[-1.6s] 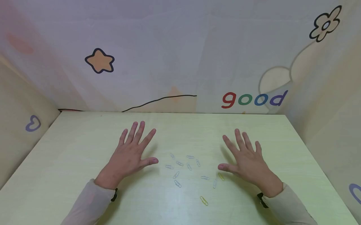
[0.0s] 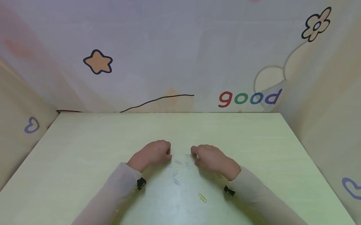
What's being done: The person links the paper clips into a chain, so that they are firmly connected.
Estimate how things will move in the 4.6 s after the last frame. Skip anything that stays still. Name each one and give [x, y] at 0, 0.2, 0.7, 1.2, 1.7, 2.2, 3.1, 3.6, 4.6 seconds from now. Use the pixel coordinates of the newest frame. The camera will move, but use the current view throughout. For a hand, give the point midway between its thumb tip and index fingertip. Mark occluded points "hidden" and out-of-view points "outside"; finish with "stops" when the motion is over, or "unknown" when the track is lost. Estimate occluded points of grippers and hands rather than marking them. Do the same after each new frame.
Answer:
white paper clip: [171, 154] [171, 154] [175, 147] [180, 139] [181, 135] [182, 135] [180, 135] [186, 138] [176, 133]
white paper clip: [197, 158] [196, 158] [194, 151] [191, 138] [189, 133] [187, 133] [188, 133] [187, 132] [184, 133]
left hand: [171, 153] [171, 154] [171, 147] [179, 138] [178, 137] [176, 137] [173, 138] [176, 139] [171, 135]
right hand: [196, 157] [197, 157] [195, 150] [191, 138] [192, 133] [190, 131] [193, 131] [190, 131] [189, 134]

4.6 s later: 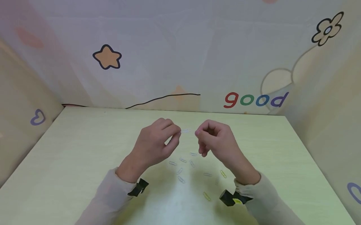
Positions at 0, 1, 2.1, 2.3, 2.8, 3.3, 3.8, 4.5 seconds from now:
white paper clip: [185, 131] hidden hidden hidden hidden hidden hidden [175, 150]
white paper clip: [193, 132] [181, 130] [184, 133] [184, 134] [184, 134] [184, 133] [185, 136] [180, 143]
white paper clip: [193, 154] [191, 153] [191, 134] [189, 133] [190, 131] [190, 128] [191, 131] [186, 136]
left hand: [180, 133] [174, 133] [179, 136] [179, 136] [179, 136] [181, 137] [188, 135] [185, 141]
right hand: [197, 133] [196, 150] [193, 135] [192, 135] [193, 131] [195, 128] [190, 132] [192, 134]

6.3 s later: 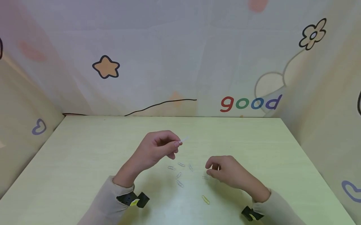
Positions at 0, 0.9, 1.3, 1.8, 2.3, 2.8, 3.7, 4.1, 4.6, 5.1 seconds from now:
white paper clip: [183, 141] [177, 138] [176, 139] [179, 141] [181, 143] [182, 145] [182, 145] [181, 145] [188, 149] hidden
white paper clip: [206, 178] [204, 178] [203, 178] [199, 164] [192, 146] [195, 141] [187, 144] [191, 144] [196, 142] [190, 149]
left hand: [182, 144] [176, 141] [175, 141] [177, 143] [179, 143] [179, 145] [180, 143] [178, 144] [186, 149] [188, 153]
right hand: [206, 167] [207, 174] [208, 175] [202, 158] [196, 143] [192, 137] [189, 139] [194, 138] [199, 135] [194, 140]

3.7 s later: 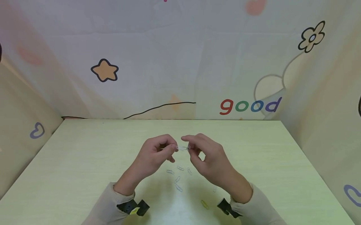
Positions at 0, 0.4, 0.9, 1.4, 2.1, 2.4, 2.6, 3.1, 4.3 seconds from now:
white paper clip: [180, 148] [180, 148] [186, 152] hidden hidden hidden hidden hidden hidden
white paper clip: [186, 148] [189, 148] [193, 147] [188, 153] [185, 154] [181, 151] [179, 150] [179, 152] [187, 166]
white paper clip: [215, 187] [215, 187] [215, 187] [215, 187] [215, 187] [215, 187] [215, 187] [214, 184] [193, 165]
left hand: [178, 147] [177, 147] [185, 152] [187, 157] [182, 159] [179, 154] [179, 153] [179, 154] [186, 167]
right hand: [188, 143] [193, 141] [197, 138] [192, 144] [208, 156] [215, 175] [216, 181] [214, 182] [200, 161]

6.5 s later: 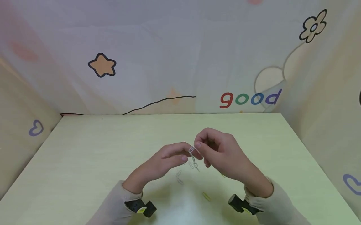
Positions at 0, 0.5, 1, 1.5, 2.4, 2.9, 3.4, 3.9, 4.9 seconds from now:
white paper clip: [193, 149] [188, 148] [181, 143] [171, 135] [170, 134] [180, 142] [189, 152] [190, 154] [185, 166]
yellow paper clip: [223, 173] [223, 173] [223, 173] [223, 173] [221, 172] [202, 152] [195, 152] [194, 152] [192, 155]
left hand: [194, 154] [186, 154] [181, 147] [172, 141] [171, 139] [181, 146] [186, 154] [187, 158] [192, 159]
right hand: [197, 145] [195, 145] [210, 146] [220, 162] [219, 165] [206, 146] [200, 146] [200, 147] [199, 150]

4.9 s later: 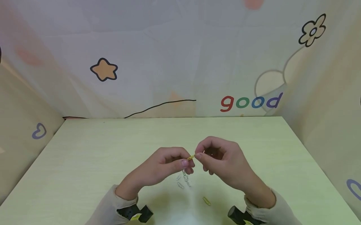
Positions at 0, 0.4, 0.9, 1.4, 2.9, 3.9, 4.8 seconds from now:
white paper clip: [184, 169] [179, 163] [173, 156] hidden hidden hidden hidden
yellow paper clip: [191, 158] [186, 150] [180, 139] [177, 142] [180, 144] stops
white paper clip: [190, 169] [190, 169] [190, 169] [190, 169] [193, 168] [194, 167] [196, 162]
left hand: [192, 162] [186, 156] [182, 146] [179, 148] [180, 149] stops
right hand: [198, 153] [198, 147] [193, 157] [191, 165] [193, 165] [194, 166] [198, 161]

